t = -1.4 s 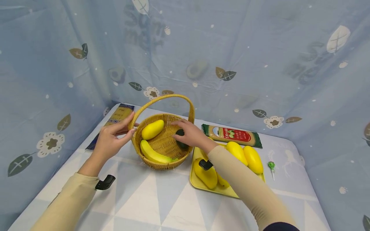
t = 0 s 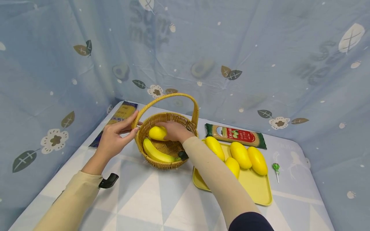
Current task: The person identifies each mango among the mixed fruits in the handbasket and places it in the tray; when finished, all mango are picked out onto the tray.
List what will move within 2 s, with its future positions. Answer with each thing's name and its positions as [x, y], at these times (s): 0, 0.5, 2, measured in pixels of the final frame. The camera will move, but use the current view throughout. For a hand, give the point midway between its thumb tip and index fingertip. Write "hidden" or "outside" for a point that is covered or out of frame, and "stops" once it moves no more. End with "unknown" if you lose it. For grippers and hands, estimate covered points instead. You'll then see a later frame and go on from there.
yellow mango: [158, 133] [158, 135] [236, 163]
right hand: [157, 132] [157, 134] [234, 161]

